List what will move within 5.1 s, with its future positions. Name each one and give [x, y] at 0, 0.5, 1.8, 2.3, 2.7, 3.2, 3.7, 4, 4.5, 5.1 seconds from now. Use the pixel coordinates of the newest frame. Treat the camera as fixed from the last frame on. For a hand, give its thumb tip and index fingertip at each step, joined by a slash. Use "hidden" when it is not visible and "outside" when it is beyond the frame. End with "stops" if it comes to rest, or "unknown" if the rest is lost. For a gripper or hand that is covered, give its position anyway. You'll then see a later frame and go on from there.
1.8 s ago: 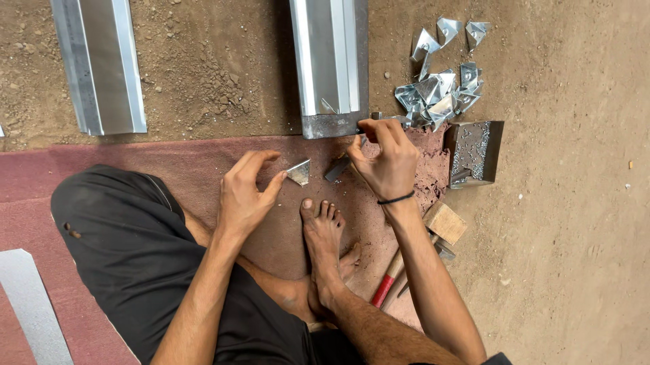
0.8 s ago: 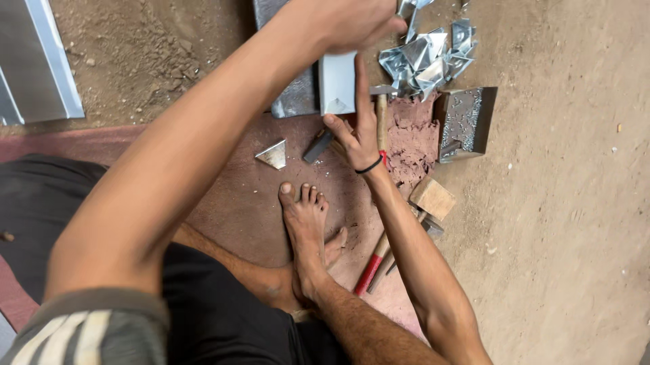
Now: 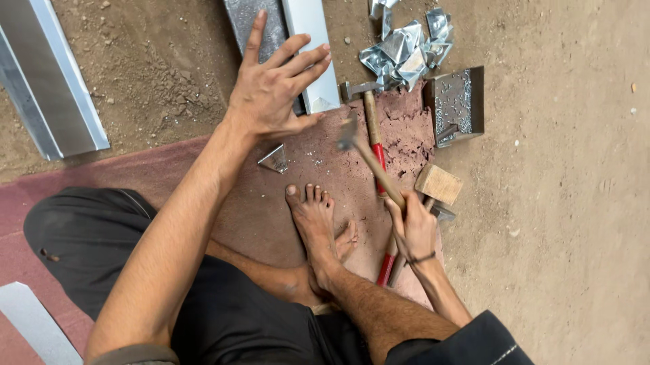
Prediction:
long folded sheet-metal channel: [310, 46] [315, 61] [318, 71] [316, 62] [311, 41] [313, 46] [317, 65] [316, 67] [312, 60] [304, 19]
cross-peen hammer with plain wooden handle: [376, 167] [417, 163] [367, 143] [381, 153] [505, 218] [386, 148] [425, 181] [430, 174] [353, 139] [528, 254]
left hand: [325, 117]/[324, 58] [318, 115]/[322, 62] [318, 112]/[322, 64] [317, 110]/[323, 64] [319, 116]/[324, 62] [335, 113]/[323, 44] [327, 113]/[318, 50] [323, 113]/[317, 57] stops
right hand: [392, 200]/[397, 196] [403, 203]/[399, 200] [397, 201]/[393, 194] [388, 194]/[398, 191] [499, 244]/[491, 228] [391, 197]/[389, 193] [396, 198]/[381, 195] [396, 204]/[387, 197] [379, 191]/[379, 190] [427, 196]/[416, 191]

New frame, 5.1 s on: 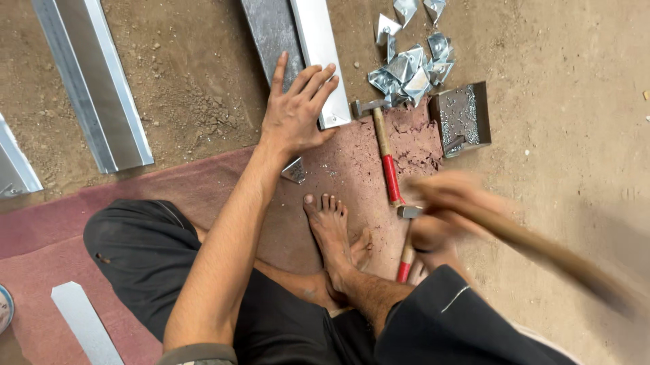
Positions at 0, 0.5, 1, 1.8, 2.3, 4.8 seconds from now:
long folded sheet-metal channel: [318, 49] [316, 48] [311, 35] [282, 30] [284, 39] outside
cross-peen hammer with plain wooden handle: [528, 243] [364, 154] [380, 184] [361, 195] stops
hammer with red-wrapped handle and curved peen: [385, 150] [385, 150] [385, 150] [412, 143] [357, 140] hidden
left hand: [335, 131]/[334, 78] [333, 134]/[332, 79] [340, 135]/[330, 80] [357, 62]/[311, 49] [358, 67]/[309, 52] outside
right hand: [433, 197]/[423, 193] [385, 189]/[387, 187] [380, 213]/[375, 227] [403, 169]/[406, 159] [378, 166]/[393, 155] unknown

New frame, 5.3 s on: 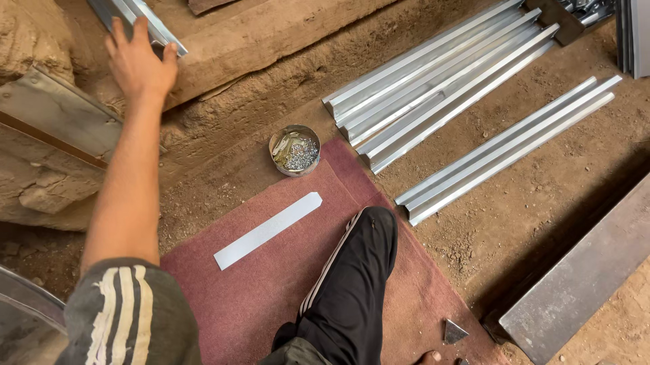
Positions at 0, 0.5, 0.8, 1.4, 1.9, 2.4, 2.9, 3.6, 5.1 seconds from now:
long folded sheet-metal channel: [510, 148] [510, 148] [510, 148] [510, 167] [649, 268] [531, 251] [511, 233] stops
left hand: [178, 46]/[145, 15] [178, 62]/[169, 38] [396, 182]/[389, 173] [422, 178]/[457, 139] outside/[612, 340] [573, 342]/[577, 313] [523, 327]/[536, 306] [507, 358]/[551, 327] [505, 349]/[519, 331]

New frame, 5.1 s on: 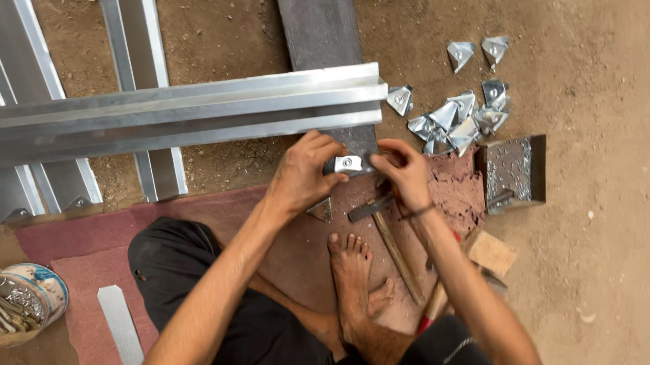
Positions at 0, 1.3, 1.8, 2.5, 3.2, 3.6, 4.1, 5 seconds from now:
long folded sheet-metal channel: [188, 114] [208, 147] [206, 147] [191, 137] [189, 137] [194, 128] [191, 131] [321, 80]
hammer with red-wrapped handle and curved peen: hidden [447, 179] [427, 169] [409, 172] [406, 181] [434, 153] [414, 153] [419, 161]
small triangular metal corner bracket: [347, 164] [386, 113] [374, 116] [366, 118] [362, 118] [374, 101] hidden hidden
left hand: [351, 184]/[345, 155] [379, 127]/[382, 100] [372, 132]/[372, 104] [362, 133]/[364, 105] [357, 130]/[353, 106] [369, 114]/[363, 91] [389, 107]/[357, 86] [349, 139]/[343, 83]
right hand: [372, 164]/[381, 148] [463, 221]/[448, 220] [457, 204]/[429, 214] [437, 204]/[407, 215] [421, 207]/[395, 220] [439, 188]/[409, 200] [432, 181]/[410, 193] [523, 172]/[525, 169]

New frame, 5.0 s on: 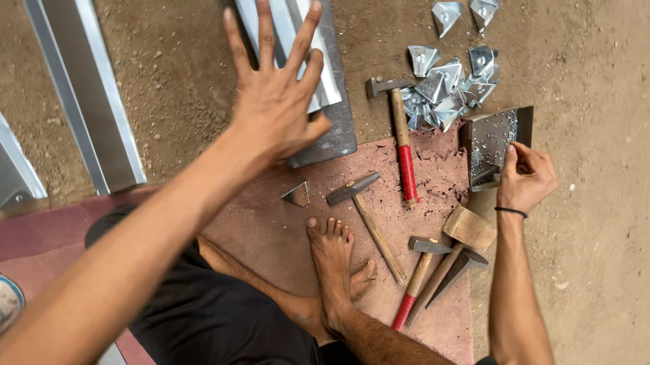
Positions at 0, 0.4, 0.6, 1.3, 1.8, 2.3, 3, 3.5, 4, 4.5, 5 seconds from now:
long folded sheet-metal channel: [289, 49] [313, 65] [275, 104] [296, 115] [301, 118] [302, 120] [301, 103] [297, 101] [295, 96] [289, 105] [304, 78]
cross-peen hammer with plain wooden handle: [373, 227] [376, 231] [378, 233] [385, 240] [331, 211] [384, 240] [353, 364] [408, 339] [378, 263] [327, 210] [367, 209]
small triangular metal corner bracket: hidden hidden [289, 161] [308, 159] [310, 158] [312, 158] [313, 153] [311, 153] hidden hidden hidden
left hand: [324, 118]/[314, 51] [313, 105]/[307, 51] [303, 163]/[292, 117] [311, 165]/[310, 139] [316, 163]/[315, 142] [319, 164]/[314, 144] [316, 161]/[315, 131] [314, 160]/[313, 129] [310, 163]/[315, 132] [307, 165]/[310, 136] [307, 133]/[328, 80]
right hand: [509, 147]/[511, 143] [317, 169]/[321, 163] [319, 168]/[325, 158] [399, 263]/[394, 259] [387, 255]/[389, 257] [394, 259]/[391, 258] [483, 342]/[470, 319] [479, 297]/[467, 281] [377, 237]/[381, 233] [385, 236]/[393, 242] [479, 150]/[483, 145]

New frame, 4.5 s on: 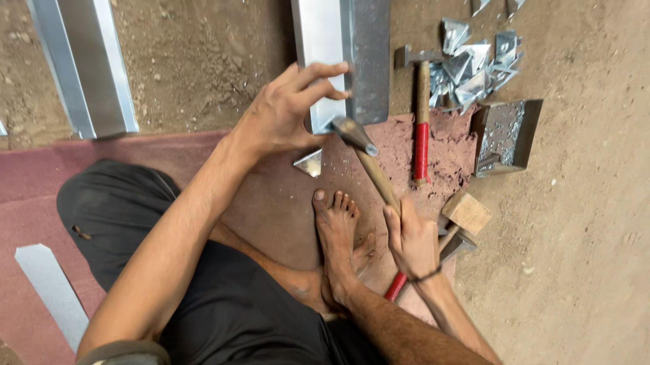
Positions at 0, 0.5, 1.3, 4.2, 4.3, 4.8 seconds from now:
long folded sheet-metal channel: [323, 59] [344, 31] [346, 45] [375, 85] [375, 82] [371, 64]
cross-peen hammer with plain wooden handle: [376, 174] [432, 174] [432, 174] [432, 174] [432, 174] [411, 164]
small triangular metal corner bracket: hidden hidden [345, 90] hidden hidden [371, 116]
left hand: [331, 130]/[341, 97] [335, 94]/[373, 35] [279, 139]/[260, 96] [395, 134]/[406, 60] [363, 135]/[384, 70] [363, 126]/[378, 70]
right hand: [391, 213]/[396, 220] [482, 138]/[485, 133] [478, 155]/[482, 150] [362, 127]/[400, 80] [364, 127]/[400, 75] [420, 194]/[430, 192]

